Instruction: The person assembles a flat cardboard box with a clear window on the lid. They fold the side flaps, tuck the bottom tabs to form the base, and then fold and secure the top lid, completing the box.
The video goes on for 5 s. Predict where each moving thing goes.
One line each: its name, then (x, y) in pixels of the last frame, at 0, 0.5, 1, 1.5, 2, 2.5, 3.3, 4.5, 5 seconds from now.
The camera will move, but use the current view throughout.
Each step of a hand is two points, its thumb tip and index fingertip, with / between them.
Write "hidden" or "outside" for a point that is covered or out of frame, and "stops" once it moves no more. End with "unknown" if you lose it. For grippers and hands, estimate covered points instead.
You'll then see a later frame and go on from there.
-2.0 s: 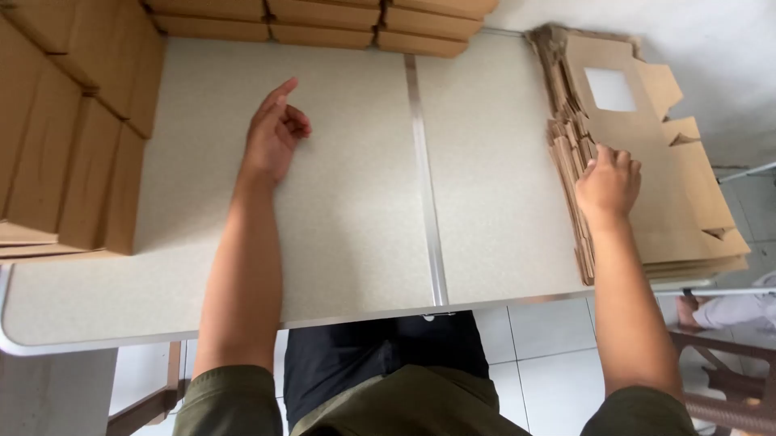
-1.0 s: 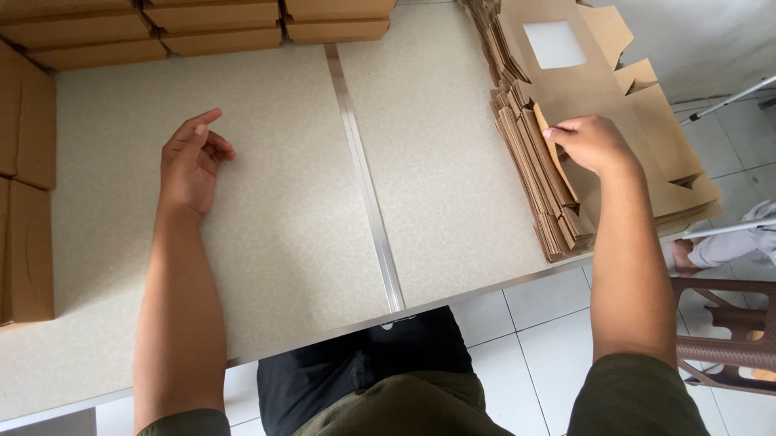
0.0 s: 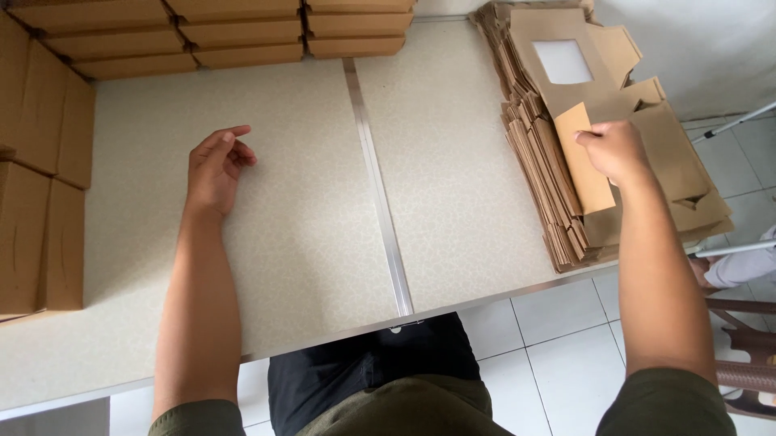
flat brown cardboard box blank with clear window: (599, 128) (507, 168) (371, 203) (350, 210) (350, 210) (344, 209) (343, 203) (342, 221) (349, 229)
left hand: (230, 135)/(244, 126) (230, 138)/(246, 131) (233, 139)/(249, 132) (273, 155)/(266, 135) (270, 153)/(260, 129) (254, 142)/(248, 116) (234, 121)/(260, 103) (265, 134)/(275, 114) (294, 160)/(293, 132)
right hand: (578, 141)/(578, 142) (459, 171)/(467, 184) (316, 221)/(331, 228) (360, 164)/(362, 147) (400, 162)/(407, 122) (377, 155)/(399, 101) (413, 115)/(409, 131) (388, 116)/(376, 107) (376, 151)/(370, 122)

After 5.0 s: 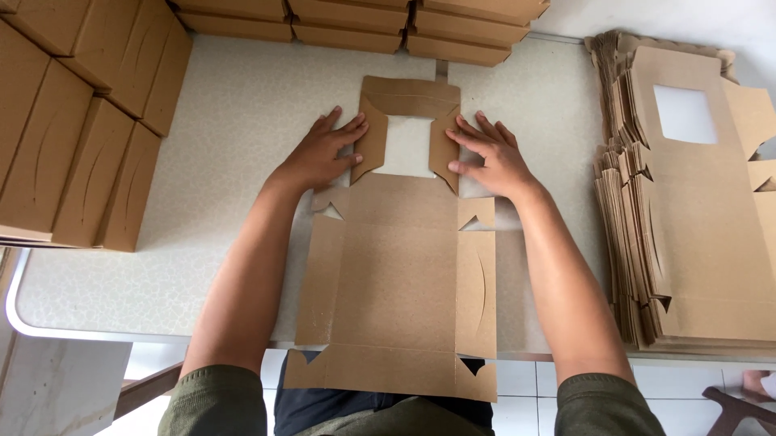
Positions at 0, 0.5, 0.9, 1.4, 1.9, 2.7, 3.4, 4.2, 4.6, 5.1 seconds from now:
flat brown cardboard box blank with clear window: (399, 240) (403, 235) (402, 223) (403, 219) (403, 217) (401, 216) (398, 214) (396, 215) (399, 219) (396, 226)
left hand: (362, 156)/(368, 126) (368, 186)/(369, 111) (361, 173)/(371, 95) (363, 146)/(369, 96) (363, 131)/(369, 95) (362, 124)/(368, 93) (348, 115)/(362, 83) (373, 137)/(367, 79) (379, 148)/(369, 91) (368, 88)/(371, 82)
right hand: (447, 166)/(448, 133) (445, 179)/(451, 124) (445, 158)/(446, 113) (454, 130)/(448, 111) (449, 138)/(448, 108) (454, 133)/(450, 108) (456, 134)/(451, 101) (440, 149)/(445, 102) (434, 151)/(448, 109) (450, 113)/(445, 102)

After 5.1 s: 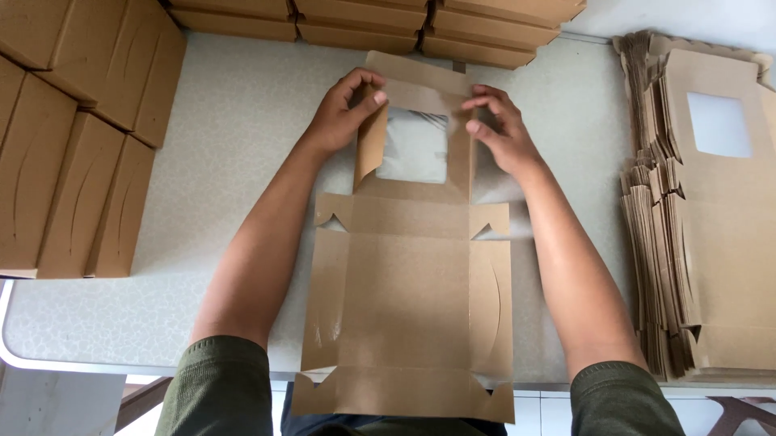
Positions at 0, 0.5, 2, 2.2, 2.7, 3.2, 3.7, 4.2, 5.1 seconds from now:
left hand: (381, 95)/(384, 87) (365, 95)/(355, 79) (342, 125)/(351, 103) (353, 138)/(362, 112) (373, 157)/(376, 130) (383, 129)/(381, 99) (393, 130)/(384, 103) (348, 109)/(366, 82) (386, 149)/(367, 102)
right hand: (470, 123)/(464, 109) (470, 130)/(470, 108) (417, 131)/(405, 115) (411, 141)/(404, 111) (417, 141)/(421, 110) (423, 132)/(430, 105) (425, 127)/(429, 95) stops

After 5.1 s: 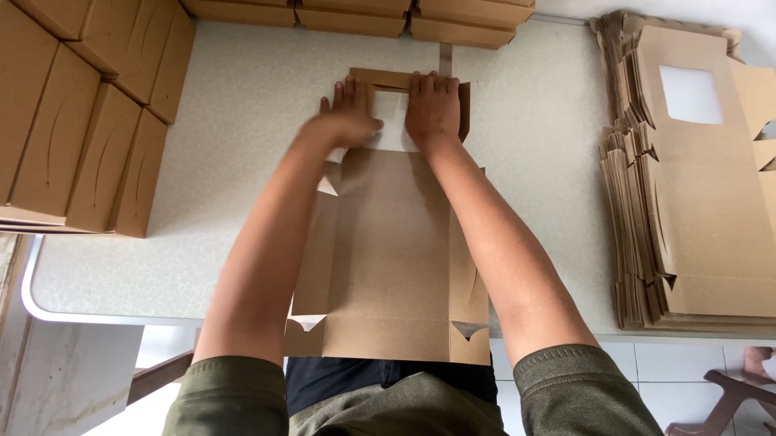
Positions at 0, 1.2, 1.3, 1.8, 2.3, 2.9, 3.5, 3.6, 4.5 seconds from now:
flat brown cardboard box blank with clear window: (394, 213) (399, 206) (398, 204) (408, 200) (413, 193) (411, 188) (407, 177) stops
left hand: (379, 122)/(360, 80) (353, 123)/(334, 66) (354, 119)/(337, 67) (366, 106)/(353, 74) (361, 61)/(353, 41) (369, 52)/(364, 30) (375, 40)/(359, 44) (376, 37)/(361, 50) (326, 147)/(330, 149)
right hand: (413, 101)/(418, 72) (434, 96)/(420, 64) (465, 98)/(455, 66) (492, 127)/(490, 106) (483, 62)/(475, 49) (461, 60)/(471, 34) (477, 57)/(479, 57) (476, 56)/(482, 62) (491, 164)/(478, 140)

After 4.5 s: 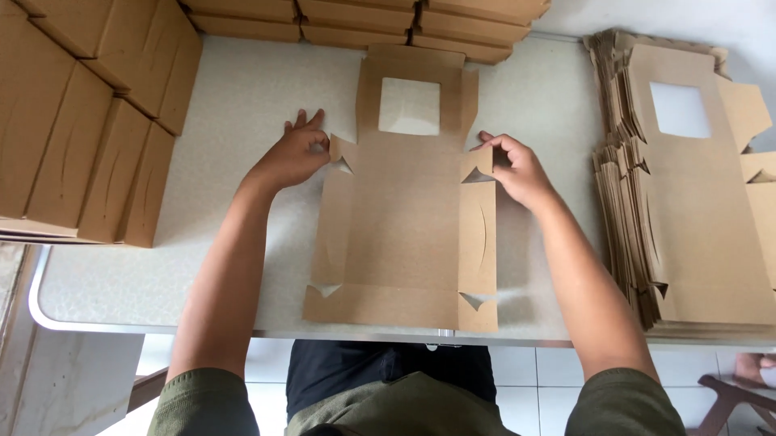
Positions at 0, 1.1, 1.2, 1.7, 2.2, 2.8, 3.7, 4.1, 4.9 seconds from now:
left hand: (328, 159)/(332, 160) (372, 170)/(376, 158) (370, 169)/(377, 158) (367, 181)/(370, 161) (366, 183)/(371, 169) (303, 173)/(312, 182) (378, 213)/(364, 219) (397, 215)/(386, 213) (419, 253)/(441, 211)
right hand: (488, 175)/(476, 152) (450, 183)/(443, 163) (452, 183)/(447, 161) (448, 184)/(443, 167) (448, 184)/(443, 171) (489, 175)/(488, 175) (424, 219)/(442, 231) (420, 223)/(434, 228) (441, 231)/(462, 171)

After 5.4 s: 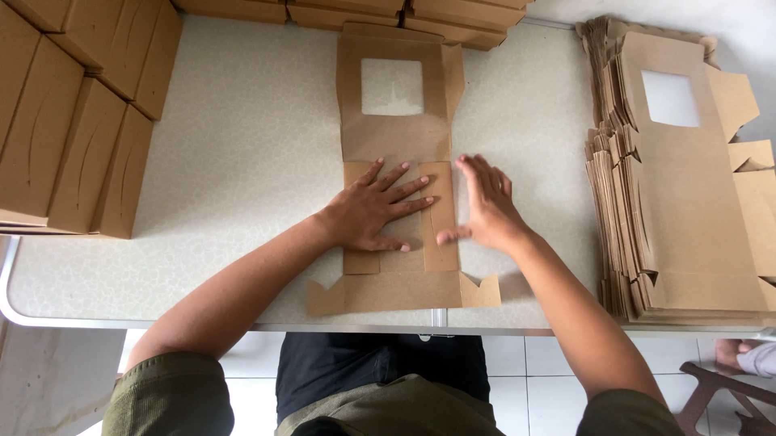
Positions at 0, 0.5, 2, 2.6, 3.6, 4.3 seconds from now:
flat brown cardboard box blank with clear window: (396, 171) (398, 171) (391, 180) (396, 178) (377, 170) (380, 171)
left hand: (411, 250)/(434, 202) (412, 252)/(434, 202) (341, 214)/(389, 202) (391, 259)/(390, 252) (329, 182)/(338, 167) (330, 192)/(338, 161)
right hand: (433, 244)/(459, 162) (447, 170)/(466, 134) (401, 207)/(391, 192) (437, 177)/(425, 166) (465, 301)/(448, 268) (473, 248)/(458, 243)

